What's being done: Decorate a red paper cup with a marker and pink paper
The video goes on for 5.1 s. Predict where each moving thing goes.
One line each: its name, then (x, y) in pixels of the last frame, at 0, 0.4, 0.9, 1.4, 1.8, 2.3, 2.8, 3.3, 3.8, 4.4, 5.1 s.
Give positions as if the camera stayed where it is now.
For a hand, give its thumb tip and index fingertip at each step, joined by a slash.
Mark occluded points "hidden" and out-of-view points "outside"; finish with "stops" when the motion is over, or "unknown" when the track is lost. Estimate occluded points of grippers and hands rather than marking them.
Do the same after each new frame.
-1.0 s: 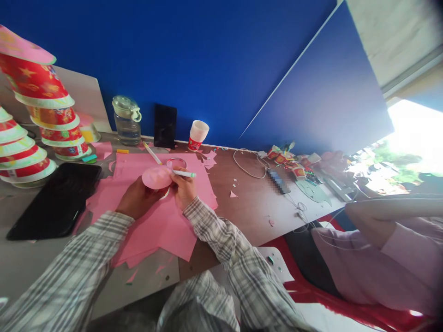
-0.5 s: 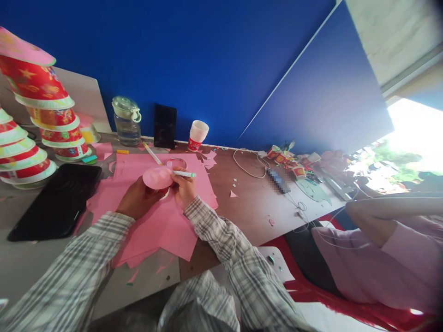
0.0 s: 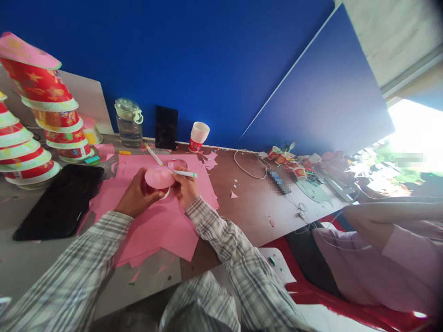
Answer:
white marker with green end: (185, 173) (184, 173) (195, 160) (166, 132) (178, 127) (183, 126) (181, 124) (182, 124) (186, 118) (195, 148) (176, 187)
right hand: (173, 173)/(176, 169) (171, 173)/(175, 169) (189, 157)/(186, 151) (172, 149)/(164, 142) (173, 141)/(172, 127) (155, 134)/(180, 123) (151, 132)/(179, 120) (153, 130)/(181, 123) (166, 134)/(179, 117) (186, 150)/(188, 138) (175, 198)/(164, 184)

